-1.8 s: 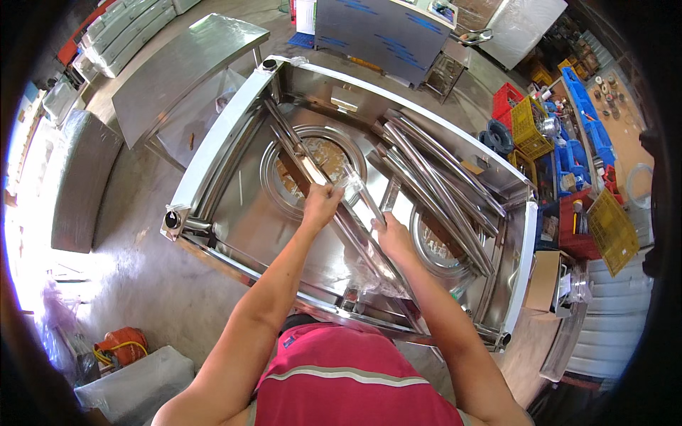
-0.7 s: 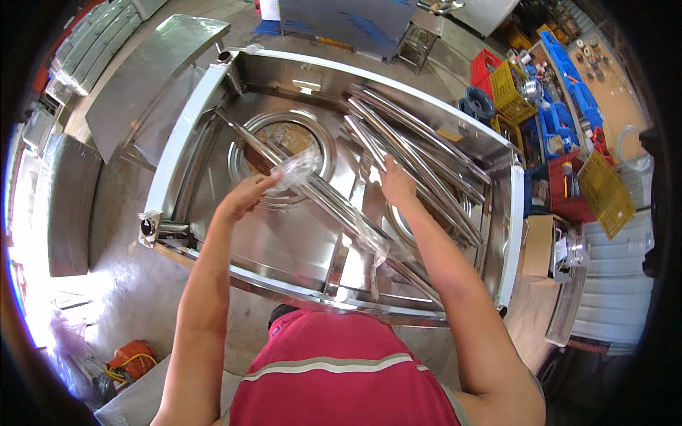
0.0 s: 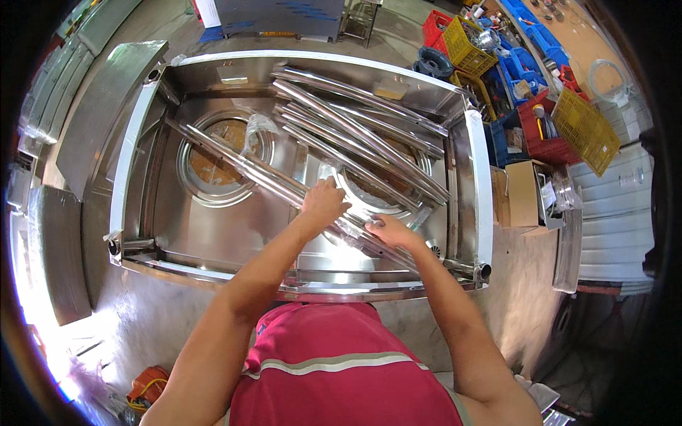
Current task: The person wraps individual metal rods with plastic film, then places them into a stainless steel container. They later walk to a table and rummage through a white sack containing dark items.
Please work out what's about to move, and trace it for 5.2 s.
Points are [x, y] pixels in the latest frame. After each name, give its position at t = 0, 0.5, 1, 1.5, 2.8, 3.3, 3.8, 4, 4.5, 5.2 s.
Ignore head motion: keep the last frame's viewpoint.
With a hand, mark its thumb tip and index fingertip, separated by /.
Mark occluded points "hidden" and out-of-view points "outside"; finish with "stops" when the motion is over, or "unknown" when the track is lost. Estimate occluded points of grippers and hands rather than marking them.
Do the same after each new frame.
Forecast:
bundle of long steel rods: [303, 197] [303, 196] [306, 200] [322, 204] [268, 185] [269, 185] [261, 191] [260, 192] [261, 189] [272, 199]
crumpled clear plastic film: [350, 224] [346, 218] [340, 211] [296, 139] [262, 210] [251, 205] [254, 208] [247, 207] [237, 183] [253, 272]
left hand: [354, 209]/[340, 200] [350, 194]/[351, 210] [355, 170]/[353, 188] [308, 139]/[305, 144] [244, 186]/[242, 191] [235, 191]/[230, 195] [230, 182]/[231, 192] [229, 179]/[228, 188] [228, 145]/[228, 146] [229, 185]/[234, 192]
right hand: [365, 228]/[373, 217] [368, 236]/[380, 216] [367, 252]/[367, 230] [370, 249]/[371, 222] [263, 200]/[275, 174] [262, 200]/[271, 173] [263, 195]/[262, 172] [263, 197]/[260, 174] [248, 194]/[260, 170] [253, 194]/[262, 180]

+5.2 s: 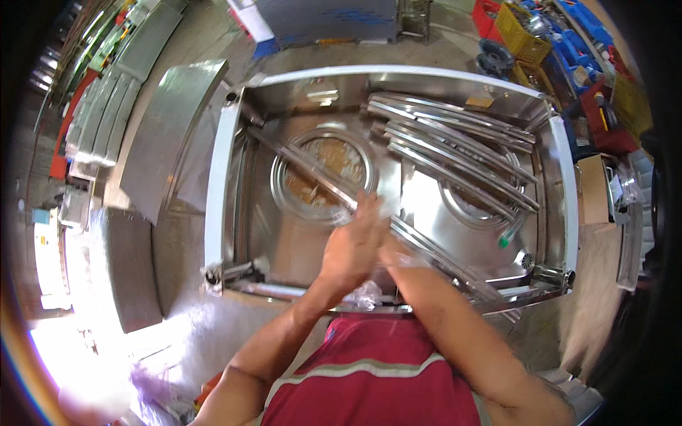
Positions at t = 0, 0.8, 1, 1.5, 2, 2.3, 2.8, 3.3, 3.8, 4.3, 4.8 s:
bundle of long steel rods: [375, 215] [369, 197] [375, 214] [368, 207] [368, 207] [345, 184] [347, 187] [351, 190] [355, 192] [364, 189] [369, 188]
green-handled knife: [511, 229] [511, 229] [511, 229] [508, 237] [401, 184] [396, 188] [386, 196] [440, 205] [438, 215] stops
crumpled clear plastic film: [362, 290] [259, 186] [285, 178] [275, 177] [276, 190] [277, 189] [279, 192] [284, 191] [289, 190] [280, 182] [329, 176]
left hand: [355, 216]/[358, 220] [264, 196]/[264, 206] [280, 183]/[277, 185] [271, 190]/[277, 191] [287, 202]/[279, 193] [299, 207]/[295, 201] [306, 183]/[303, 179] [326, 180]/[317, 172] [317, 181]/[316, 176] [319, 175]/[320, 164] [319, 168]/[321, 164]
right hand: [358, 212]/[365, 198] [361, 214]/[370, 204] [373, 214]/[384, 195] [504, 228]/[521, 227] [406, 209]/[408, 189] [331, 187]/[334, 182] [390, 207]/[393, 190] [437, 215]/[445, 199] [368, 220]/[371, 180] [370, 206]/[375, 170] [354, 196]/[351, 166]

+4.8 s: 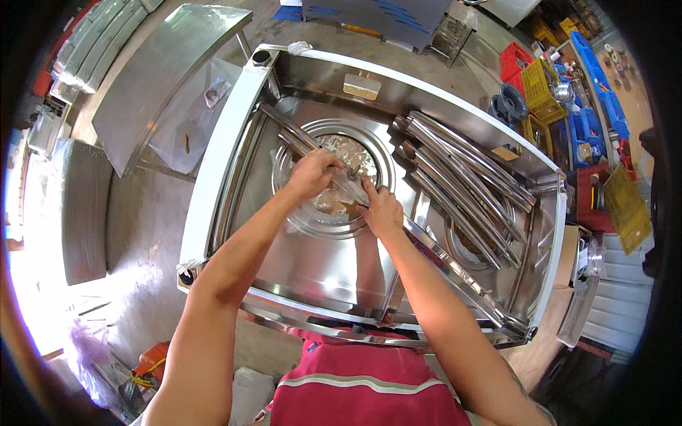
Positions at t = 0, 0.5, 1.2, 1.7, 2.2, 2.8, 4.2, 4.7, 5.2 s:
bundle of long steel rods: [382, 208] [383, 204] [385, 196] [389, 196] [391, 198] [443, 233] [443, 233] [433, 233] [422, 243]
green-handled knife: [436, 249] [436, 249] [436, 249] [436, 249] [436, 249] [436, 249] [489, 275] [495, 262] [500, 271]
crumpled clear plastic film: [343, 183] [322, 176] [347, 180] [332, 192] [364, 228] [415, 248] [430, 370] [446, 277] [450, 289]
left hand: [335, 172]/[338, 168] [321, 188]/[321, 184] [329, 170]/[334, 173] [302, 176]/[310, 183] [352, 230]/[342, 244] [409, 248]/[408, 229] [444, 354]/[433, 347] [467, 274]/[474, 259] [450, 279]/[456, 270]
right hand: [360, 210]/[366, 178] [361, 202]/[375, 173] [372, 199]/[379, 176] [369, 201]/[380, 177] [367, 185]/[373, 171] [437, 249]/[397, 246] [493, 288]/[493, 275] [507, 269]/[508, 265] [512, 282]/[513, 274]

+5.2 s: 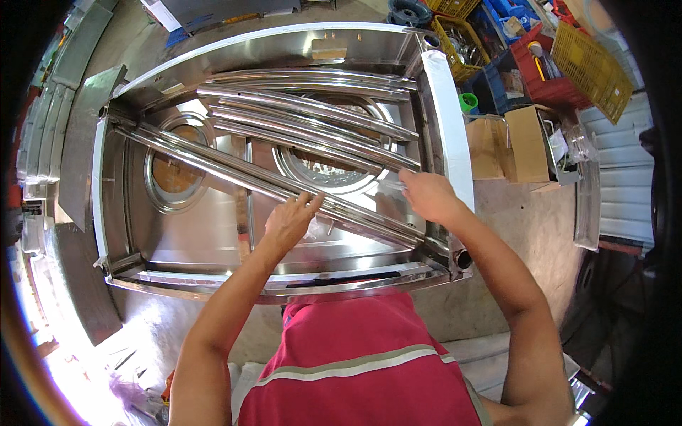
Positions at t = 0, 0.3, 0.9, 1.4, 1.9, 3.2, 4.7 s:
green-handled knife: [395, 185] [384, 191] [403, 192] [403, 192] [403, 192] [403, 192] [390, 211]
crumpled clear plastic film: [314, 226] [315, 228] [316, 231] [358, 237] [328, 227] [312, 232] [341, 231]
left hand: [309, 213]/[313, 202] [307, 220]/[313, 210] [318, 224]/[312, 209] [359, 223]/[350, 217] [354, 246]/[349, 240] [355, 228]/[341, 216] [349, 224]/[340, 210]
right hand: [407, 194]/[407, 183] [389, 206]/[384, 196] [394, 231]/[385, 222] [366, 251]/[376, 221] [376, 231]/[378, 209] [377, 228]/[380, 200] [406, 215]/[406, 210]

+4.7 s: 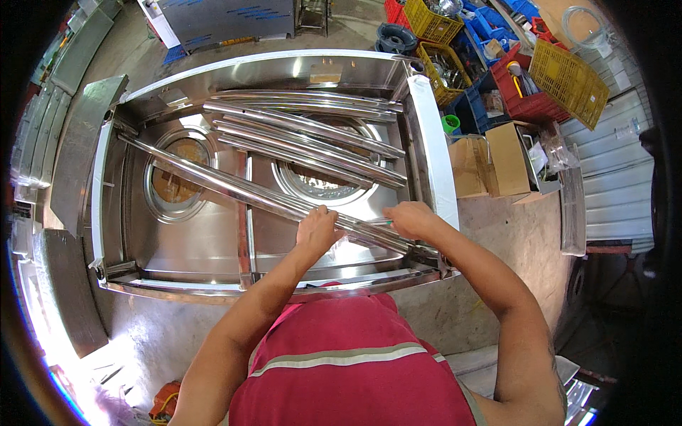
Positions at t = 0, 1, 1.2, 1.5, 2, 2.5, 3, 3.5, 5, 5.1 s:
green-handled knife: [380, 222] [376, 201] stops
crumpled clear plastic film: [336, 241] [346, 240] [342, 240] [343, 249] [348, 242] [346, 250] [355, 245] [338, 258] [351, 245] [348, 246]
left hand: [342, 234]/[334, 221] [356, 226]/[344, 219] [351, 221]/[342, 220] [355, 224]/[342, 225] [354, 221]/[337, 224] [343, 237]/[334, 234] [356, 219]/[347, 221] [340, 240]/[330, 241] [355, 237]/[337, 218] [351, 235]/[335, 220]
right hand: [395, 223]/[395, 219] [370, 241]/[373, 217] [369, 241]/[370, 218] [368, 242]/[369, 222] [364, 235]/[365, 216] [365, 246]/[365, 220] [363, 246]/[362, 229] [365, 248]/[356, 218] [363, 224]/[355, 206] [363, 222]/[354, 206]

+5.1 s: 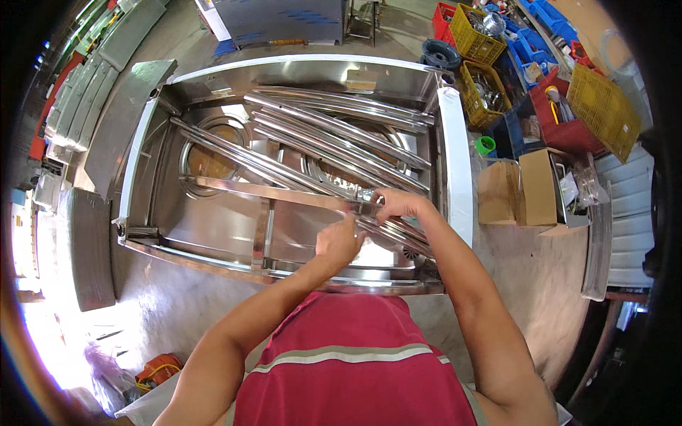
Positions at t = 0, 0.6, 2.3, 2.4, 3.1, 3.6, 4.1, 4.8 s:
bundle of long steel rods: [304, 183] [301, 171] [324, 182] [326, 183] [306, 184] [299, 175] [307, 180] [321, 180]
crumpled clear plastic film: [360, 243] [332, 208] [301, 212] [302, 212] [304, 207] [290, 199] [291, 227] [260, 220]
flat steel bar: [277, 193] [282, 191] [349, 195] [351, 196] [348, 201] [341, 175] [276, 186] [307, 199]
left hand: [364, 232]/[352, 215] [345, 203]/[338, 195] [326, 209]/[323, 194] [326, 210]/[323, 194] [333, 215]/[325, 197] [328, 196]/[316, 185] [304, 225]/[300, 217] [289, 219]/[283, 206]
right hand: [379, 222]/[374, 206] [387, 213]/[400, 199] [353, 204]/[370, 205] [353, 204]/[371, 205] [359, 214]/[378, 209] [378, 216]/[393, 210] [380, 223]/[385, 218] [363, 216]/[374, 191]

